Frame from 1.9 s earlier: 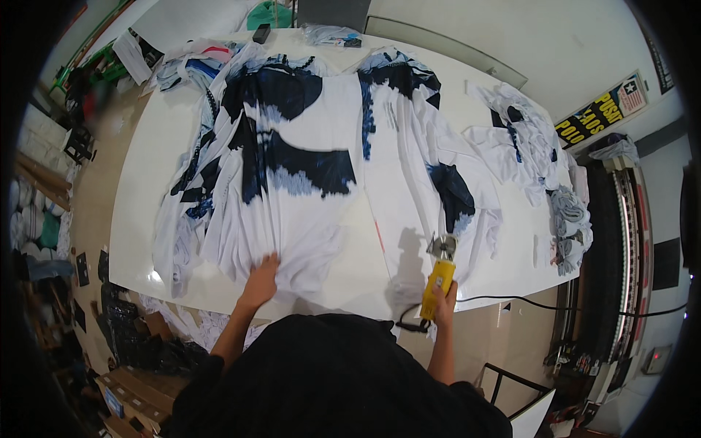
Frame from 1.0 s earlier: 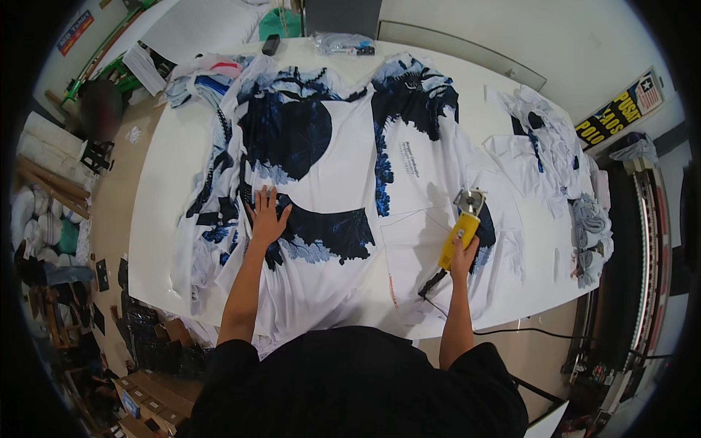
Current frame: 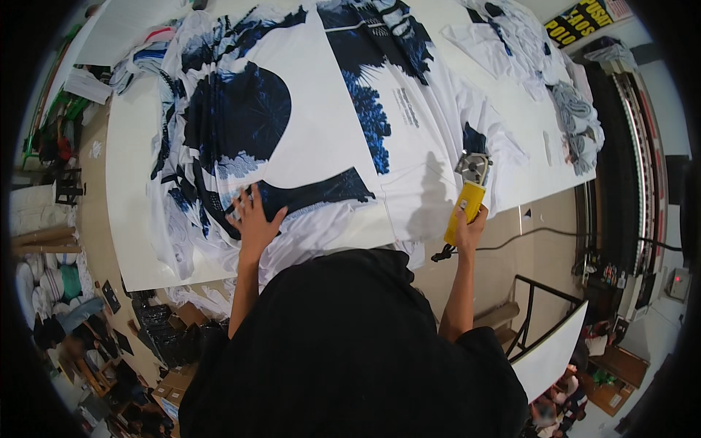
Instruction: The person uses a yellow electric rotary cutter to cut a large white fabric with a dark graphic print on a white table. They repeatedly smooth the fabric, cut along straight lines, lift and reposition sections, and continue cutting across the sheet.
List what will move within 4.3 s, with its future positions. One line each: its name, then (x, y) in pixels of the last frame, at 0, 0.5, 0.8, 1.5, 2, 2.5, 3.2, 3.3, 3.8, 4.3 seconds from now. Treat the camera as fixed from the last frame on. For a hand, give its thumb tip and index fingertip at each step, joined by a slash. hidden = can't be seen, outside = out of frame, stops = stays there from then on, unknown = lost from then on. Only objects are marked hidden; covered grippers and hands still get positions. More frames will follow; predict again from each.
yellow electric rotary cutter: (469, 198) (413, 251) (404, 251) (406, 243) (402, 229) (400, 212) (394, 180) (393, 172) (380, 130) (366, 91)
large white fabric with dark blue print: (312, 137) (315, 140) (315, 143) (316, 146) (316, 147) (315, 145) (312, 140) (312, 138) (301, 126) (305, 122)
left hand: (286, 211)/(255, 188) (342, 236)/(347, 226) (346, 244)/(349, 238) (334, 255)/(331, 253) (333, 259)/(331, 258) (334, 258)/(332, 258) (337, 259)/(332, 259) (338, 258)/(332, 258) (321, 201)/(314, 194) (318, 205)/(304, 179)
right hand: (460, 210)/(473, 205) (413, 277)/(431, 258) (404, 276)/(421, 260) (404, 268)/(422, 252) (400, 253)/(417, 240) (398, 234)/(415, 223) (394, 204)/(410, 191) (393, 198)/(408, 186) (381, 152)/(397, 142) (366, 112)/(383, 100)

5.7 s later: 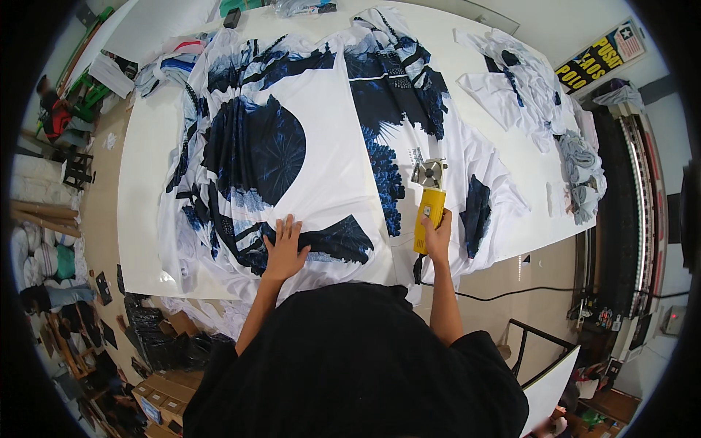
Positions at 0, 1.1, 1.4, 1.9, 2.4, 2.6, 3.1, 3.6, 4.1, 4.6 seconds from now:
yellow electric rotary cutter: (430, 205) (431, 213) (431, 213) (430, 213) (430, 212) (430, 212) (430, 212) (429, 212) (429, 212) (436, 257)
large white fabric with dark blue print: (323, 164) (324, 167) (324, 168) hidden hidden hidden (325, 167) (324, 166) (323, 166) (316, 180)

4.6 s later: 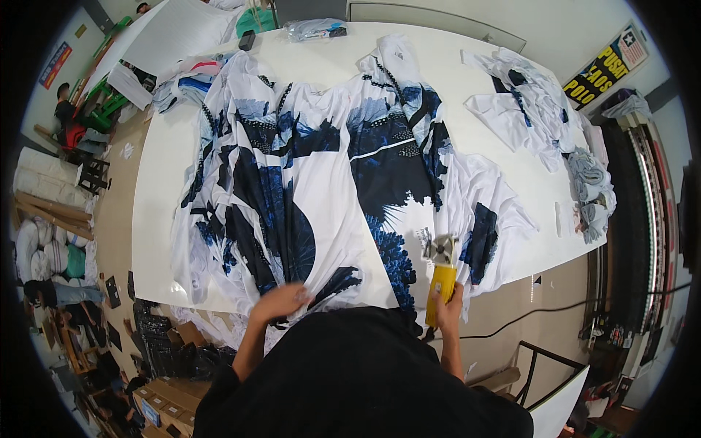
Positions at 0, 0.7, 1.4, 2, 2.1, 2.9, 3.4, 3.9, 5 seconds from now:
yellow electric rotary cutter: (442, 279) (450, 257) (418, 152) (458, 168) (458, 167) (438, 167) (430, 167) (426, 212) (425, 257)
large white fabric with dark blue print: (326, 203) (315, 214) (321, 209) (319, 204) (319, 192) (330, 187) (318, 189) (320, 211) (320, 218)
left hand: (310, 299)/(302, 297) (324, 263)/(322, 255) (266, 106)/(266, 101) (177, 94)/(158, 91) (199, 98)/(186, 87) (294, 57)/(285, 58) (272, 183)/(248, 171) (274, 207)/(242, 191) (330, 296)/(332, 283)
right hand: (435, 293)/(449, 283) (446, 272)/(457, 261) (416, 165)/(427, 154) (454, 179)/(465, 171) (452, 178)/(464, 170) (431, 178)/(444, 169) (425, 178)/(438, 168) (420, 222)/(436, 211) (418, 269)/(434, 261)

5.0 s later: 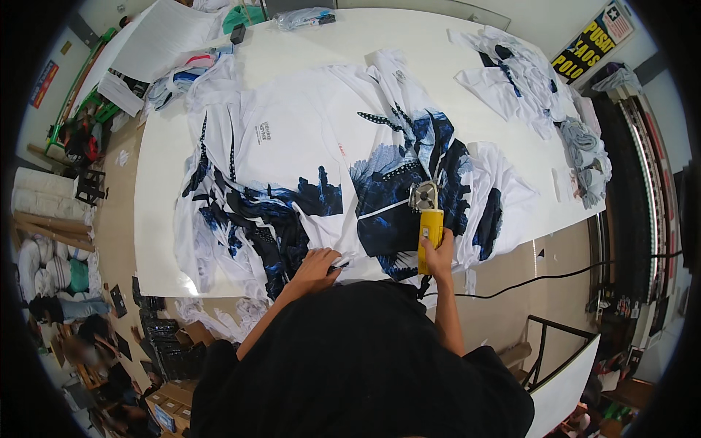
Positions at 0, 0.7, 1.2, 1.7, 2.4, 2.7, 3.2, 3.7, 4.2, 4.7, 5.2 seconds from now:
yellow electric rotary cutter: (429, 224) (443, 239) (442, 264) (411, 299) (406, 304) (424, 294) (441, 249) (436, 193) (437, 191) (418, 262) (398, 259)
large white fabric with dark blue print: (323, 194) (329, 197) (327, 198) (326, 199) (326, 197) (331, 192) (330, 187) (317, 165) (321, 164) (320, 170) (315, 169)
left hand: (338, 271)/(339, 258) (360, 274)/(352, 253) (356, 279)/(360, 270) (348, 264)/(351, 255) (352, 212)/(343, 202) (334, 146)/(320, 133) (343, 87)/(326, 72) (323, 69)/(309, 56) (301, 212)/(280, 188) (366, 252)/(362, 237) (348, 235)/(344, 231)
right hand: (424, 237)/(439, 229) (435, 250)/(452, 242) (431, 281)/(451, 270) (406, 322)/(426, 306) (402, 326)/(422, 312) (416, 314)/(436, 302) (433, 264)/(451, 255) (431, 207)/(444, 195) (431, 203)/(446, 193) (417, 283)/(434, 265) (398, 282)/(414, 266)

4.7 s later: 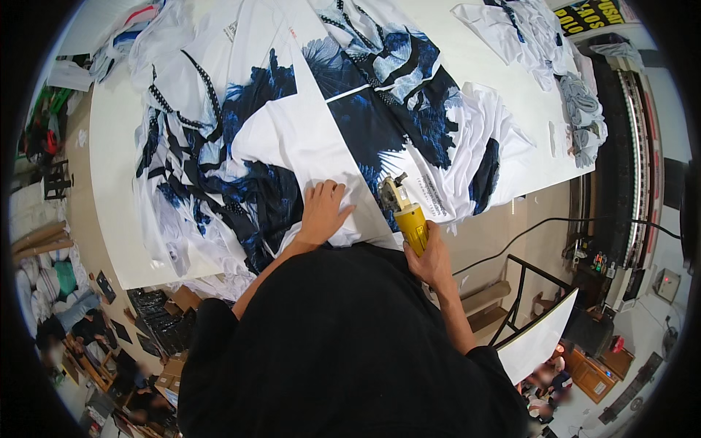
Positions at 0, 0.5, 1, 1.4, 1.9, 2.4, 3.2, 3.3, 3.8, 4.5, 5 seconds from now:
yellow electric rotary cutter: (409, 218) (387, 215) (372, 171) (365, 146) (352, 116) (337, 83) (315, 41) (321, 45) (401, 138) (400, 118) (404, 131)
large white fabric with dark blue print: (290, 115) (284, 115) (282, 116) (281, 118) (280, 118) (278, 114) (275, 112) (275, 111) (286, 110) (286, 129) (280, 132)
left hand: (350, 206)/(344, 189) (328, 188)/(323, 184) (327, 191)/(321, 191) (329, 193)/(323, 192) (330, 193)/(325, 192) (330, 194)/(325, 192) (332, 195)/(326, 194) (333, 195)/(327, 193) (317, 179)/(296, 139) (210, 107)/(192, 99) (238, 130)/(214, 118)
right hand: (408, 243)/(427, 222) (388, 241)/(404, 222) (373, 197)/(390, 181) (367, 175)/(384, 159) (355, 142)/(373, 125) (340, 108)/(359, 93) (317, 61)/(338, 46) (323, 66)/(345, 51) (397, 154)/(409, 141) (396, 133)/(410, 120) (399, 147)/(414, 135)

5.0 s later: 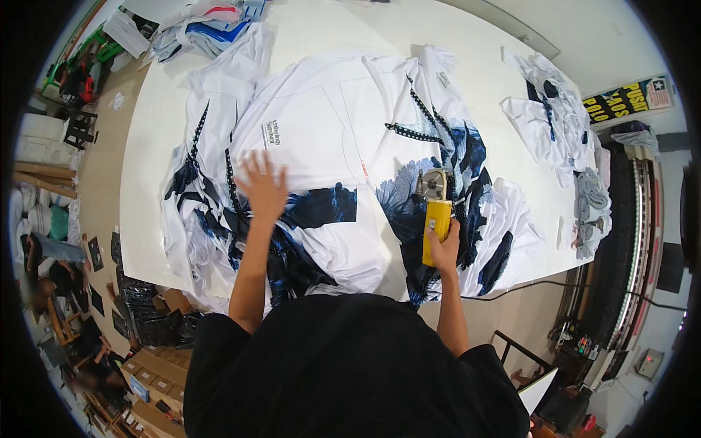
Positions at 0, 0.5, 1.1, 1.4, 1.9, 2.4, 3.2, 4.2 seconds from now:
yellow electric rotary cutter: (437, 216) (404, 247) (389, 229) (385, 203) (381, 185) (375, 149) (359, 88) (536, 230)
large white fabric with dark blue print: (326, 188) (323, 192) (313, 197) (310, 193) (303, 194) (299, 193) (283, 188) (288, 191)
left hand: (288, 174)/(268, 154) (335, 238)/(344, 226) (335, 239)/(341, 226) (337, 239)/(342, 227) (339, 241)/(343, 229) (341, 242)/(343, 230) (343, 245)/(346, 235) (420, 271)/(435, 249)
right hand: (430, 230)/(444, 220) (403, 269)/(421, 251) (386, 253)/(405, 237) (382, 230)/(399, 219) (377, 209)/(396, 198) (372, 173)/(391, 162) (355, 106)/(376, 94) (534, 233)/(533, 234)

